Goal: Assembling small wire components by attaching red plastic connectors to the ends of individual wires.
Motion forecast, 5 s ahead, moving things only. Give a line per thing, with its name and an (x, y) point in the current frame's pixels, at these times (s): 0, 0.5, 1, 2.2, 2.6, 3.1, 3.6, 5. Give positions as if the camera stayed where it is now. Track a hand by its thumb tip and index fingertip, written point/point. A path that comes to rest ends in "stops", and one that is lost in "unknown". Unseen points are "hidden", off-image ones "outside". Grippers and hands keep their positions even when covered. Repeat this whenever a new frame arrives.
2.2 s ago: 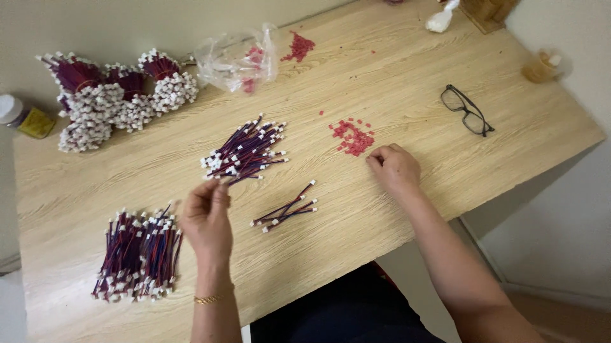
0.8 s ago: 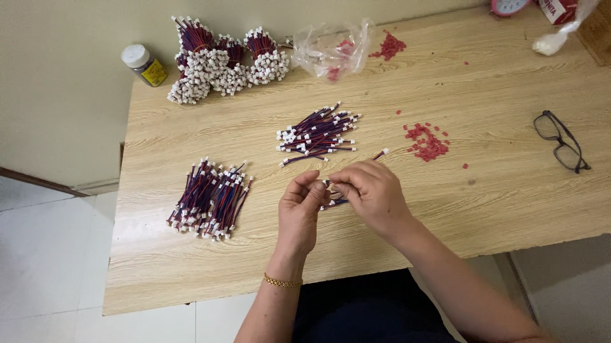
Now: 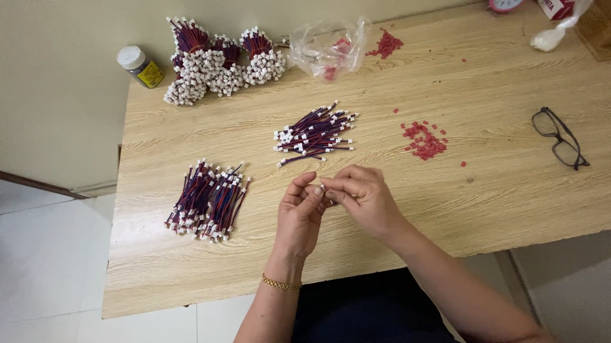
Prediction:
red and blue wire with white ends: (302, 157) (302, 157) hidden (347, 166) (354, 177) (360, 174) (355, 182) hidden
small red plastic connector: hidden hidden hidden (376, 177) (330, 185) (328, 184) (331, 187) hidden
left hand: (319, 188)/(314, 175) (327, 200)/(321, 183) (314, 158)/(306, 150) (319, 183)/(315, 174) (316, 186)/(317, 177) (321, 186)/(319, 175) (326, 189)/(322, 177) (325, 195)/(323, 181)
right hand: (325, 192)/(319, 185) (325, 202)/(323, 195) (371, 174)/(367, 164) (378, 182)/(381, 172) (334, 186)/(333, 180) (332, 192)/(330, 180) stops

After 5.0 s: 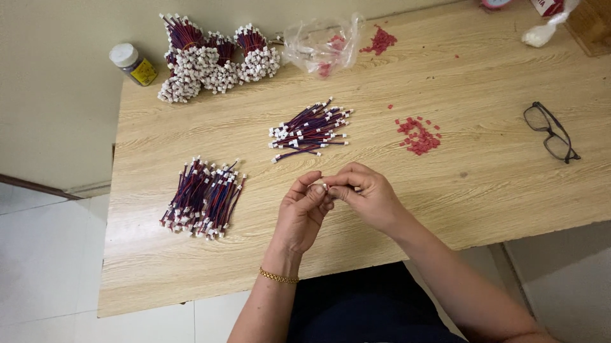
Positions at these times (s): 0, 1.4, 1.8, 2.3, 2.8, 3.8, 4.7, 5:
red and blue wire with white ends: (296, 152) (296, 152) (296, 152) (304, 152) (308, 149) (321, 158) (340, 163) (338, 184)
small red plastic connector: hidden hidden hidden hidden (439, 128) hidden (313, 179) (317, 183)
left hand: (322, 189)/(319, 175) (331, 193)/(330, 181) (305, 189)/(303, 181) (281, 161)/(277, 159) (292, 164)/(288, 157) (292, 167)/(287, 157) (307, 180)/(297, 169) (309, 186)/(298, 174)
right hand: (330, 188)/(324, 178) (332, 193)/(334, 186) (374, 176)/(371, 164) (439, 162)/(437, 154) (442, 131)/(444, 126) (361, 164)/(365, 148) (315, 182)/(315, 174) (315, 186)/(314, 177)

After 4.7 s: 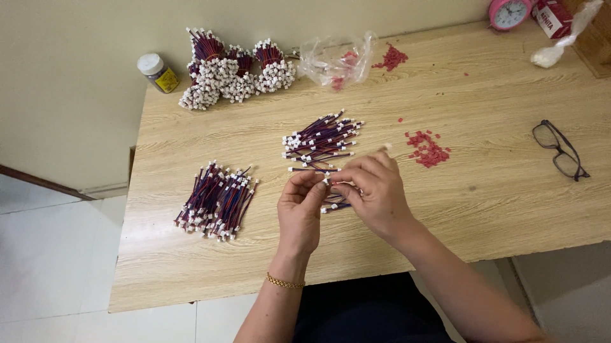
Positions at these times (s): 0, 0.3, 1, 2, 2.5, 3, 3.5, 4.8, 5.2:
red and blue wire with white ends: (358, 166) (354, 186) (350, 193) (346, 190) hidden hidden hidden hidden hidden
left hand: (322, 184)/(314, 173) (324, 189)/(313, 177) (323, 188)/(319, 176) (321, 187)/(315, 174) (324, 185)/(319, 173) (323, 188)/(319, 176) (326, 191)/(321, 175) (308, 165)/(309, 158) (305, 163)/(307, 159)
right hand: (332, 184)/(332, 176) (331, 188)/(330, 180) (329, 193)/(328, 185) (324, 192)/(326, 181) (332, 189)/(327, 185) (329, 191)/(323, 184) (330, 199)/(324, 191) (456, 158)/(456, 153) (449, 152)/(450, 150)

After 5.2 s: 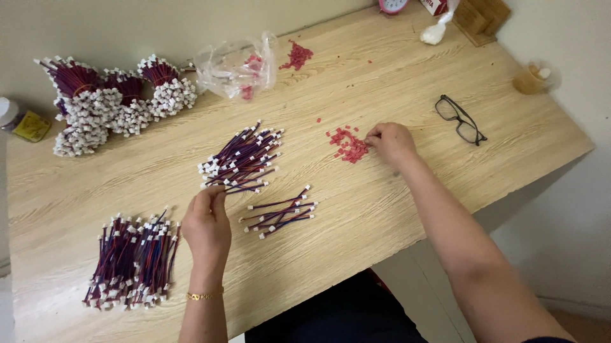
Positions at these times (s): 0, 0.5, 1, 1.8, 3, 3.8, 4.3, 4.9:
red and blue wire with white ends: (243, 188) (244, 191) (253, 193) (267, 195) (264, 217) (269, 217) (272, 208) hidden
small red plastic connector: hidden hidden hidden (315, 142) (244, 221) hidden hidden hidden
left hand: (222, 194)/(222, 189) (225, 215)/(223, 205) (231, 215)/(230, 207) (239, 214)/(237, 206) (240, 221)/(232, 207) (244, 228)/(234, 210) (237, 220)/(232, 203) (217, 207)/(214, 202)
right hand: (368, 142)/(368, 140) (361, 132)/(362, 132) (351, 127)/(354, 128) (321, 147)/(315, 143) (242, 228)/(238, 225) (245, 236)/(241, 232) (250, 223)/(246, 219) (320, 130)/(320, 121)

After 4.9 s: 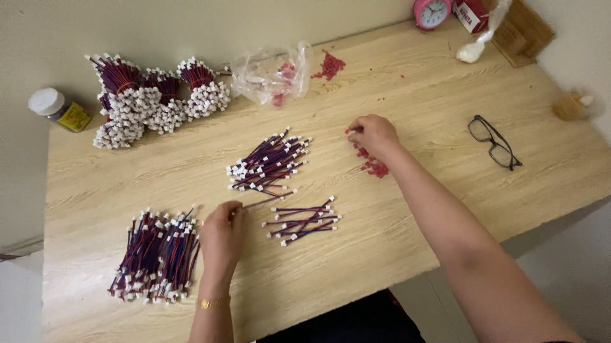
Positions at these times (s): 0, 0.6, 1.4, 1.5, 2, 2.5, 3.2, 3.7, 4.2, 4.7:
red and blue wire with white ends: (266, 200) (258, 192) (286, 216) (286, 219) (293, 228) (295, 227) (289, 206) (296, 204) (296, 204) hidden
red and blue wire with white ends: hidden hidden hidden hidden hidden hidden hidden (264, 183) (267, 192) (278, 205)
small red plastic connector: hidden (316, 142) (263, 233) (265, 230) hidden hidden hidden hidden hidden hidden
left hand: (245, 210)/(242, 205) (245, 208)/(241, 200) (259, 228)/(249, 214) (261, 229)/(251, 214) (266, 232)/(258, 216) (266, 237)/(256, 219) (256, 204)/(252, 196) (257, 192)/(254, 186) (242, 202)/(236, 196) (255, 218)/(254, 209)
right hand: (350, 142)/(351, 133) (318, 143)/(318, 145) (267, 233)/(261, 231) (268, 235)/(264, 232) (267, 243)/(268, 235) (273, 242)/(266, 238) (286, 207)/(280, 204) (352, 151)/(357, 145) (350, 143)/(355, 143) (285, 219)/(285, 207)

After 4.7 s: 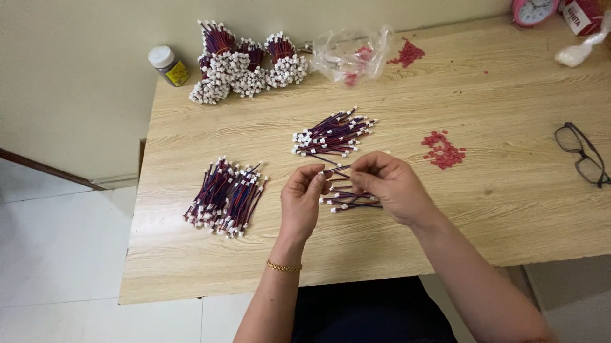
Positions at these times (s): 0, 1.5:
red and blue wire with white ends: (345, 167) (358, 174)
small red plastic connector: (351, 171) (332, 181)
right hand: (351, 177)/(353, 167) (338, 184)/(335, 178)

